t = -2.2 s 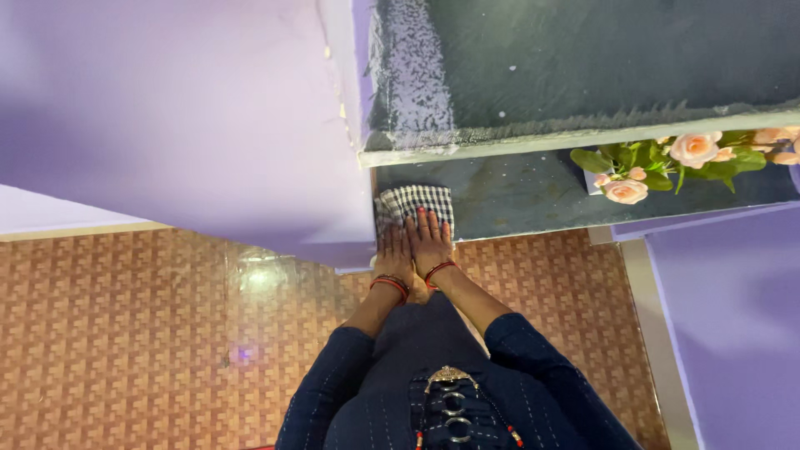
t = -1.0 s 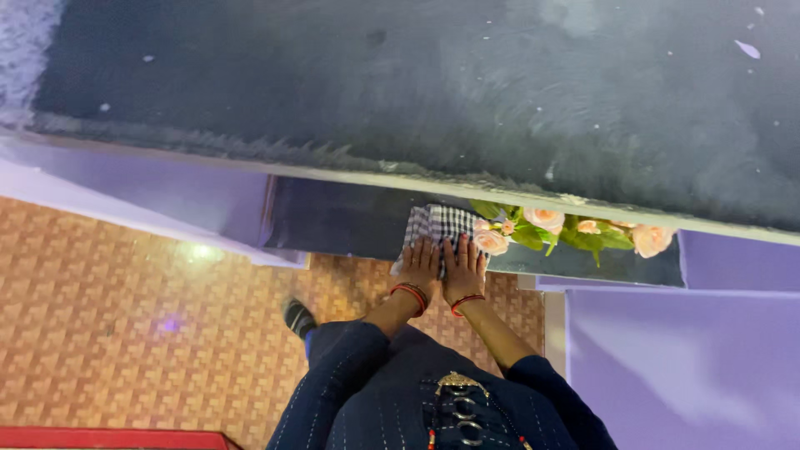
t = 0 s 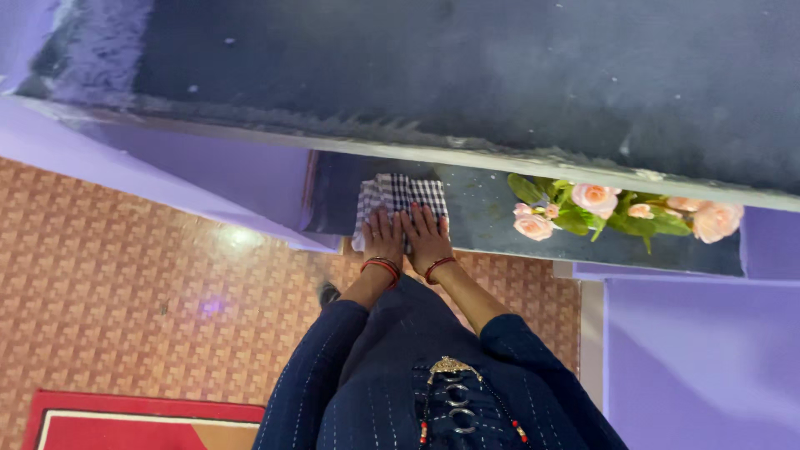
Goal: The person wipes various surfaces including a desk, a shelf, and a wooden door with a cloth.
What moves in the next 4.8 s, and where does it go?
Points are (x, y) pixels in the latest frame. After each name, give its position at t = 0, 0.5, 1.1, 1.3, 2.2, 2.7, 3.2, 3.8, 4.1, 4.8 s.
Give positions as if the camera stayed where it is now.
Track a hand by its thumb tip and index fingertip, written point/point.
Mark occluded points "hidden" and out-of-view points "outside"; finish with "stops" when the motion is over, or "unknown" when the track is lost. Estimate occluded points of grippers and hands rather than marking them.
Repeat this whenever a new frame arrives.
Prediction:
black and white checkered cloth: (400, 204) (470, 220) (359, 193) (344, 193) (382, 228) (337, 279) (257, 419) outside outside outside
left hand: (398, 243)/(395, 211) (466, 255)/(471, 229) (357, 242)/(348, 205) (347, 246)/(332, 203) (407, 284)/(381, 251) (380, 312)/(331, 285) (291, 405)/(227, 393) outside outside outside
right hand: (408, 250)/(403, 212) (473, 276)/(484, 231) (375, 235)/(361, 198) (359, 238)/(340, 197) (412, 251)/(386, 233) (376, 293)/(343, 275) (283, 396)/(251, 402) outside outside outside

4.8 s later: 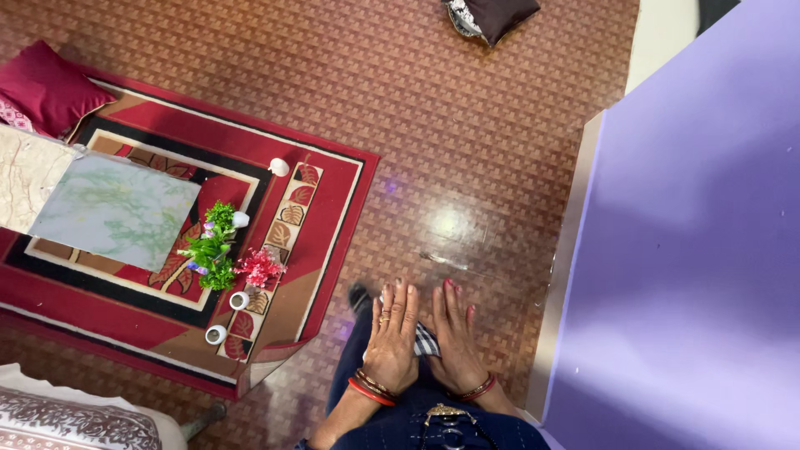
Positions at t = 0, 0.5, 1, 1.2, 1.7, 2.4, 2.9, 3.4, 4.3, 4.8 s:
black and white checkered cloth: (422, 339) (404, 178) (431, 105) (471, 42) (486, 1) outside outside outside outside outside
left hand: (408, 343)/(409, 287) (394, 186)/(393, 122) (417, 111)/(427, 57) (459, 45)/outside (492, 5)/outside outside outside outside outside outside
right hand: (425, 345)/(440, 289) (404, 191)/(426, 133) (434, 120)/(449, 66) (473, 64)/(486, 8) (496, 24)/outside outside outside outside outside outside

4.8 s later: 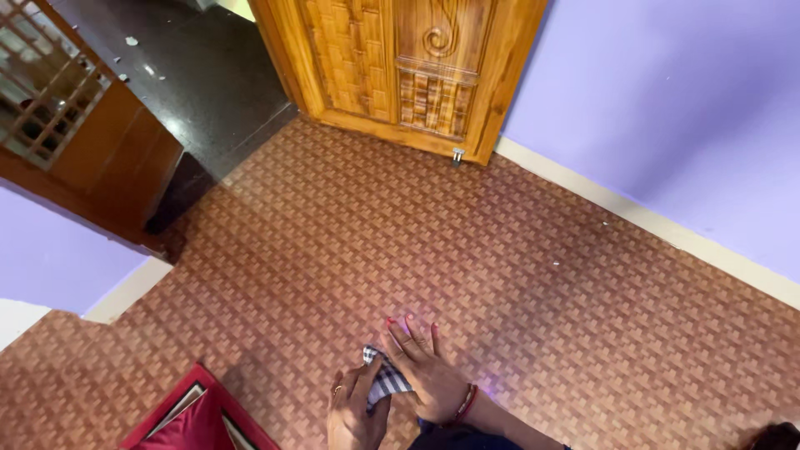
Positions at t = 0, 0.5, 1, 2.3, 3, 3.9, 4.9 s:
black and white checkered cloth: (388, 378) (416, 301) (390, 175) (386, 47) outside outside outside
left hand: (387, 393)/(378, 356) (407, 302)/(408, 288) (390, 183)/(379, 142) (379, 45)/(371, 22) outside outside outside
right hand: (402, 389)/(387, 332) (423, 293)/(418, 266) (398, 191)/(404, 154) (391, 62)/(383, 44) outside outside outside

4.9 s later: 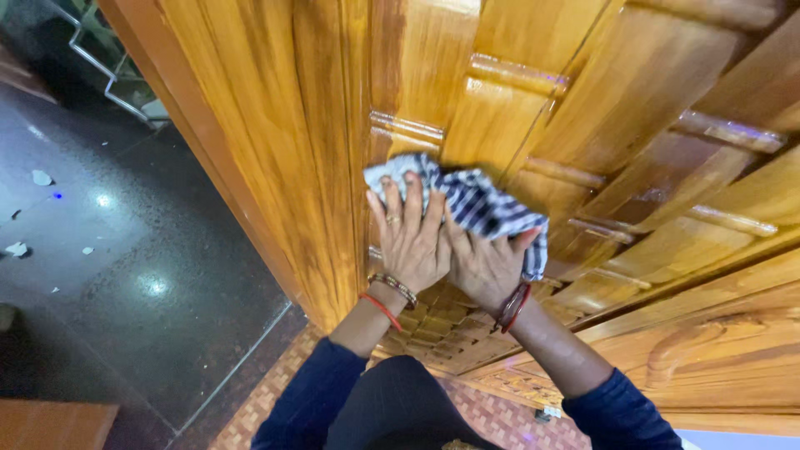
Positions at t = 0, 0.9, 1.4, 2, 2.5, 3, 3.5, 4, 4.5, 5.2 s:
black and white checkered cloth: (462, 206) (306, 45) (404, 193) (680, 223) (751, 313) outside (760, 328) outside outside outside
left hand: (445, 225)/(437, 190) (258, 56)/outside (409, 205)/(340, 160) (659, 256)/(681, 212) (744, 358)/(795, 335) outside (743, 348)/(796, 331) outside outside outside
right hand: (454, 241)/(451, 209) (284, 98)/(262, 52) (413, 241)/(408, 219) (638, 263)/(688, 236) (685, 318)/(742, 315) (696, 307)/(768, 313) (682, 311)/(759, 323) (733, 321)/outside outside outside

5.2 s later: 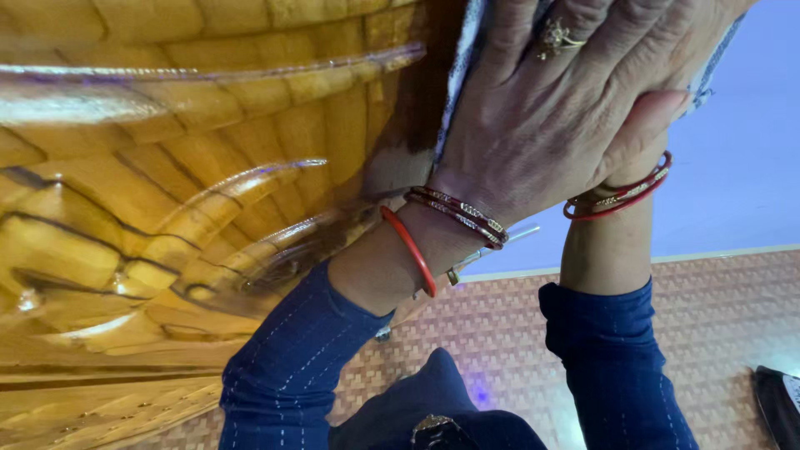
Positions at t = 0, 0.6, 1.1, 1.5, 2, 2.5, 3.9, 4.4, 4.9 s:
black and white checkered cloth: (575, 56) (527, 206) (560, 160) (495, 228) (433, 233) (375, 259) outside outside outside
left hand: (682, 96)/outside (552, 257)/(566, 215) (556, 247)/(586, 209) (505, 293)/(519, 252) (425, 289)/(405, 245) (374, 310)/(332, 271) outside outside outside
right hand: (538, 73)/(599, 3) (529, 188)/(566, 157) (442, 274)/(463, 250) (422, 276)/(446, 249) (382, 279)/(404, 245) (333, 291)/(358, 249) outside outside outside

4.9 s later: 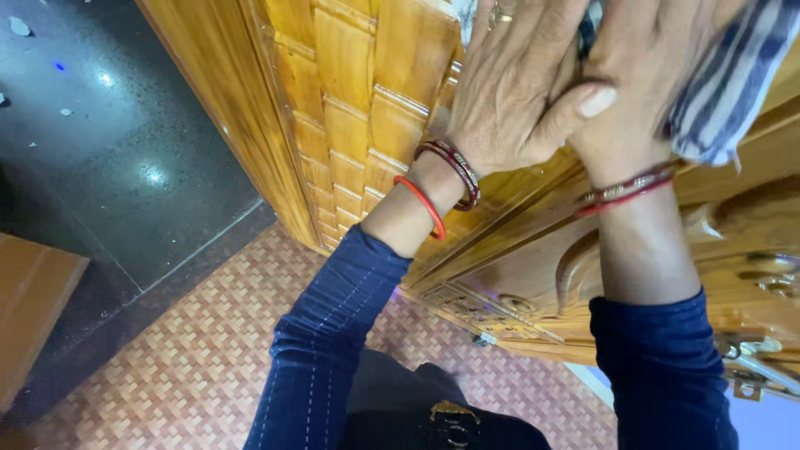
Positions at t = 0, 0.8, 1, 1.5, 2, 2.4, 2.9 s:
black and white checkered cloth: (694, 63) (599, 82) (587, 78) (457, 51) outside outside (313, 72)
left hand: (618, 96)/outside (523, 173)/(525, 77) (498, 178)/(502, 88) (392, 112)/(374, 30) outside (255, 23)/outside (278, 113)/(261, 72)
right hand: (556, 14)/outside (552, 97)/(540, 49) (471, 85)/(504, 30) (394, 75)/(405, 15) outside outside (283, 97)/(269, 65)

